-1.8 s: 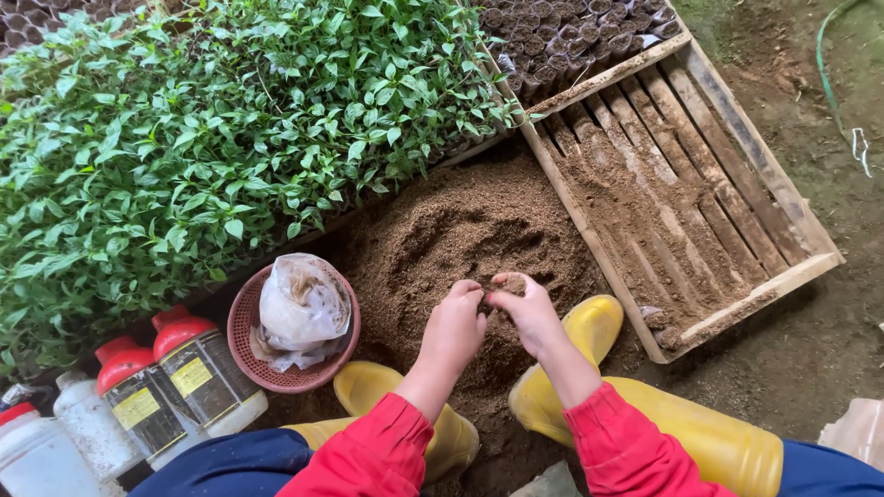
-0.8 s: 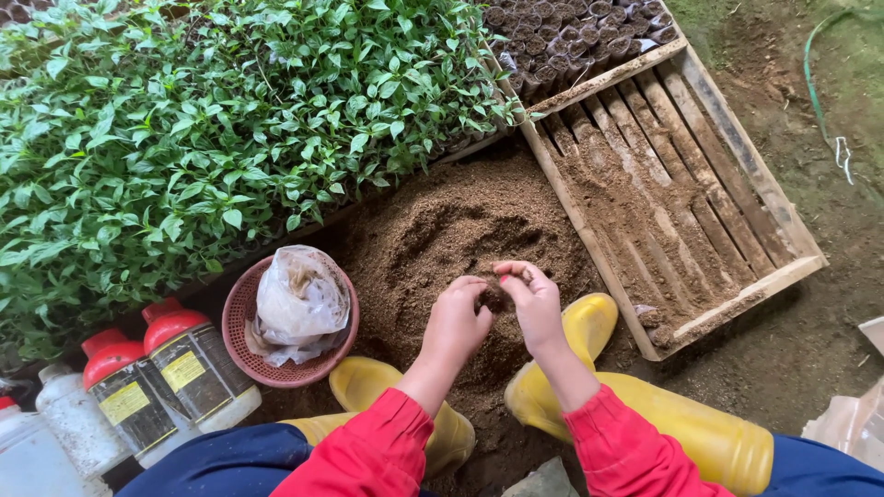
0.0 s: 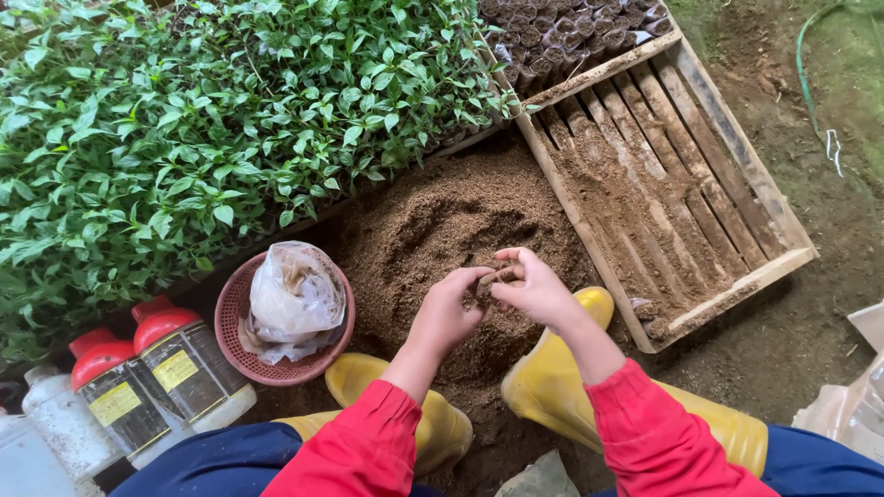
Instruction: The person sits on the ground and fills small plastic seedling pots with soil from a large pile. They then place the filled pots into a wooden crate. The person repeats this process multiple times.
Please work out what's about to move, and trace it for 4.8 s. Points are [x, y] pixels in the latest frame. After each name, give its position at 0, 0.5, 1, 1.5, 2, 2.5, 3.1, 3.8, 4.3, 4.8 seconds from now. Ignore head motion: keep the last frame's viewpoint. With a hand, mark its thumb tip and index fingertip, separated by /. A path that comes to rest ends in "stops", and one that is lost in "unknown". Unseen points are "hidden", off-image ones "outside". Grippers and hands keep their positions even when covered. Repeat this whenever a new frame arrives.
small plastic seedling pot: [482, 286] [480, 294] [480, 290] [476, 290] [481, 288] [479, 294] [476, 293] [487, 302] [615, 281] [607, 285]
left hand: [480, 310]/[490, 274] [479, 314]/[483, 283] [475, 312]/[481, 284] [477, 311]/[482, 283] [485, 308]/[486, 278] [479, 315]/[484, 282] [475, 311]/[481, 285] [483, 317]/[476, 263] [477, 372]/[481, 311] [428, 410]/[424, 388]
right hand: [492, 291]/[500, 254] [470, 319]/[482, 301] [516, 265]/[509, 257] [485, 291]/[491, 262] [484, 290]/[492, 264] [471, 316]/[484, 308] [509, 304]/[470, 268] [505, 324]/[481, 296] [627, 294]/[602, 280] [610, 293]/[595, 288]

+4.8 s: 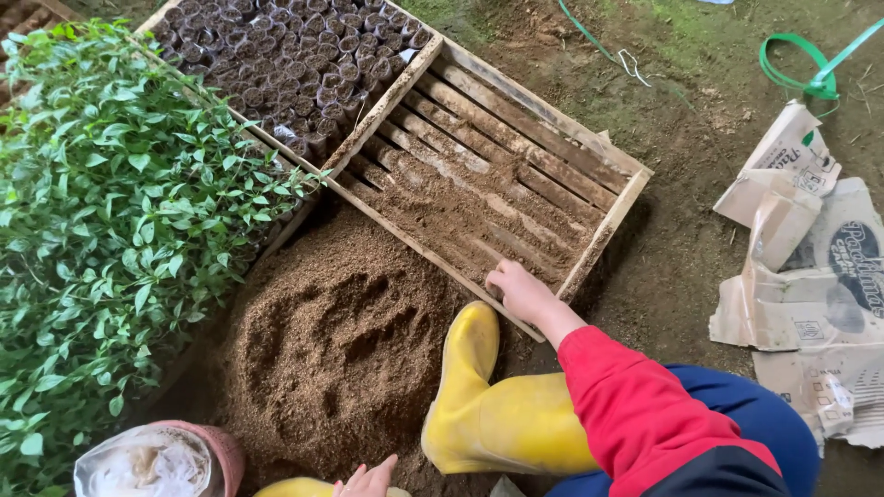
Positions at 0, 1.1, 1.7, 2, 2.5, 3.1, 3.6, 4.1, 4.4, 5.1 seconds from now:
small plastic seedling pot: hidden hidden hidden hidden [195, 446] [260, 438] [303, 427] [334, 412] [338, 415] [324, 412]
left hand: [402, 483]/[393, 460] outside/[334, 492] outside/[378, 489] outside outside [252, 444]/[226, 412] [293, 446]/[302, 448] [332, 426]/[329, 427] [328, 426]/[330, 427] [323, 432]/[321, 421]
right hand: [508, 292]/[492, 294] [434, 328]/[442, 322] [293, 442]/[271, 439] [219, 464]/[185, 479] [244, 435]/[219, 430] [297, 443]/[270, 433] [343, 411]/[320, 383] [366, 346]/[366, 349] [332, 347]/[333, 370] [314, 361]/[324, 403]

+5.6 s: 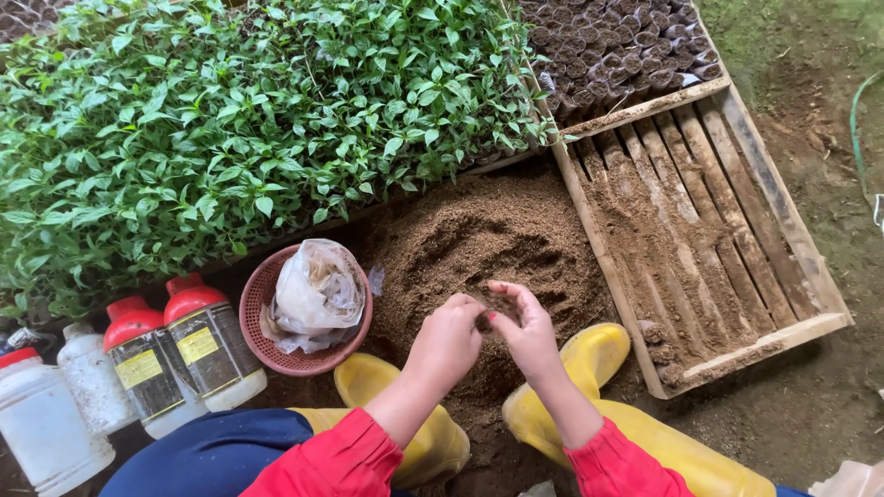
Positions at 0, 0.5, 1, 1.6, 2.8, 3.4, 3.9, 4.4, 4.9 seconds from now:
left hand: [469, 330]/[483, 317] [465, 334]/[500, 283] [495, 323]/[495, 299] [492, 331]/[492, 308] [500, 325]/[502, 307] [487, 330]/[499, 298] [486, 330]/[498, 297] [484, 331]/[499, 298] [494, 344]/[501, 312]
right hand: [484, 316]/[491, 288] [497, 320]/[506, 263] [519, 292]/[524, 272] [535, 278]/[529, 278] [500, 324]/[512, 281] [519, 286]/[528, 266] [502, 316]/[501, 299] [558, 275]/[550, 284] [550, 269]/[531, 309]

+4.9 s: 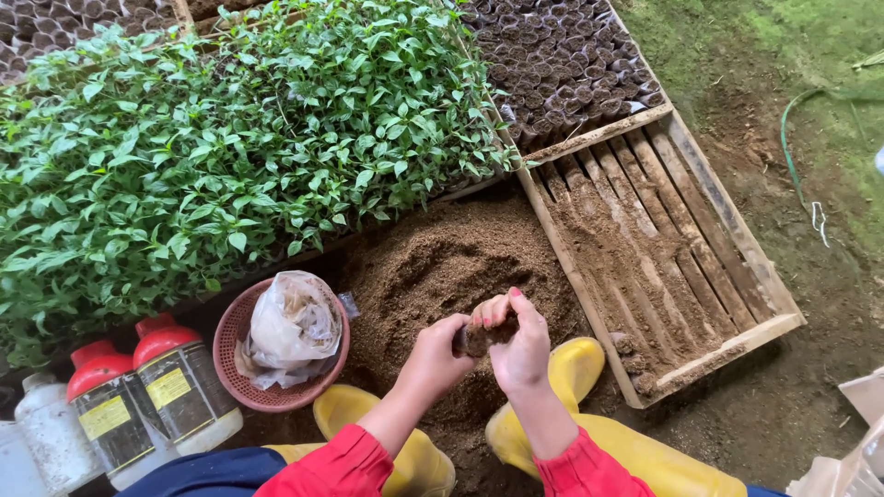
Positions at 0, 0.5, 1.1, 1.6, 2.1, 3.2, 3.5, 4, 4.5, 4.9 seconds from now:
small plastic seedling pot: [471, 340] [473, 336] [469, 339] [562, 332] [599, 314] [607, 313] stops
small plastic seedling pot: [348, 305] [348, 305] [348, 305] [348, 305] [348, 305] [348, 305] [348, 305] [348, 305] [352, 289] [401, 308]
left hand: [471, 362]/[476, 330] [472, 360]/[473, 335] [472, 356]/[477, 323] [474, 396]/[473, 334] [466, 437]/[473, 394] [421, 440]/[448, 407] [415, 464]/[426, 409] [431, 426]/[428, 408] [396, 382]/[393, 371] [388, 322]/[379, 304]
right hand: [519, 286]/[503, 325] [498, 336]/[474, 310] [488, 366]/[463, 314] [567, 340]/[555, 333] [615, 328]/[594, 310] [620, 309]/[606, 293] [550, 322]/[544, 317] [361, 305]/[356, 309] [380, 311]/[361, 297] [438, 347]/[412, 327]

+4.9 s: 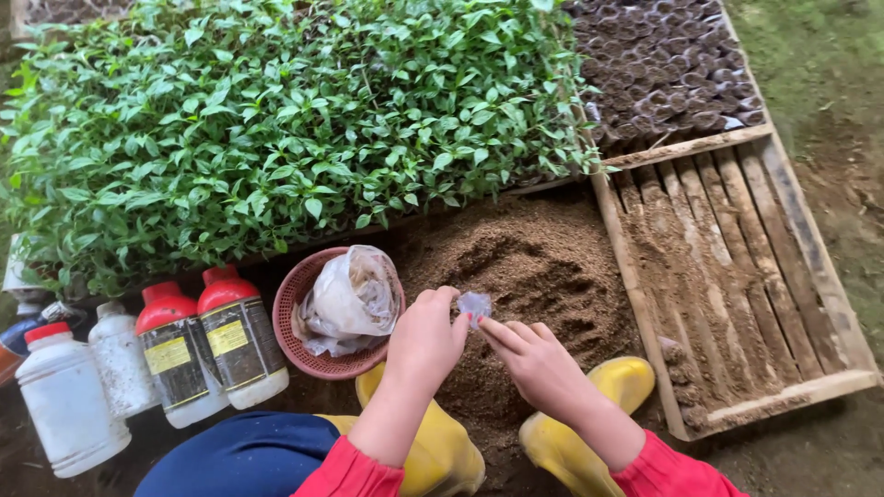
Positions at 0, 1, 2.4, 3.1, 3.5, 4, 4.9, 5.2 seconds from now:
small plastic seedling pot: [474, 306] [497, 326] [503, 315] [508, 318] [516, 323] [513, 326] [521, 320] [528, 323]
left hand: [462, 319]/[452, 299] [481, 321]/[495, 318] [500, 332]/[501, 323] [506, 326]/[510, 320] [501, 327]/[512, 320] [513, 339]/[517, 328] [515, 333]/[529, 313] [513, 336]/[536, 298]
right hand: [505, 352]/[482, 328] [506, 329]/[502, 309] [568, 263]/[553, 299] [509, 332]/[515, 328] [537, 308]/[538, 309] [573, 283]/[561, 318] [521, 327]/[529, 301] [538, 334]/[545, 293]

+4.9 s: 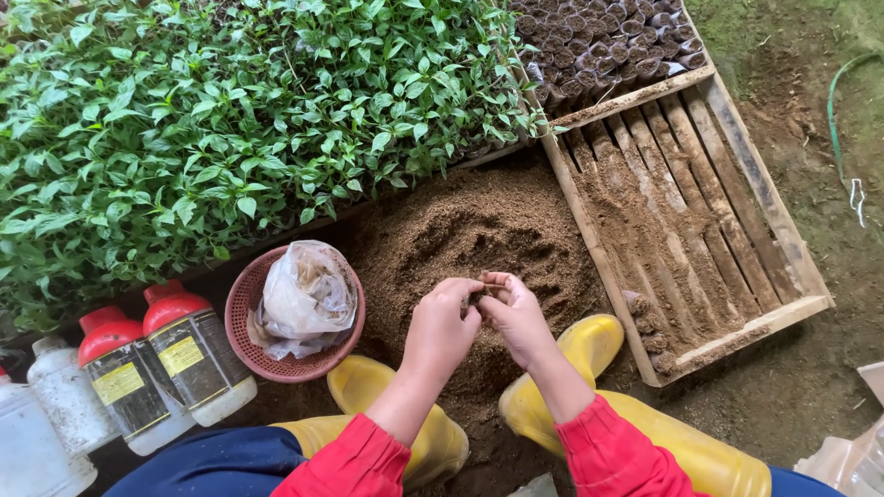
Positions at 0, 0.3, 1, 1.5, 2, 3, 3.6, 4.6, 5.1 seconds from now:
small plastic seedling pot: [474, 298] [480, 299] [479, 311] [482, 307] [488, 314] [487, 311] [496, 311] [495, 308] [566, 324]
left hand: [468, 312]/[480, 289] [466, 316]/[484, 273] [482, 329]/[490, 293] [483, 329]/[486, 294] [489, 327]/[496, 300] [482, 331]/[493, 295] [492, 335]/[501, 294] [496, 336]/[490, 279] [500, 364]/[509, 304]
right hand: [476, 304]/[482, 277] [493, 309]/[496, 267] [483, 325]/[489, 301] [501, 295]/[506, 279] [486, 310]/[496, 288] [498, 312]/[507, 290] [501, 317]/[505, 296] [519, 336]/[495, 270] [579, 343]/[563, 319]

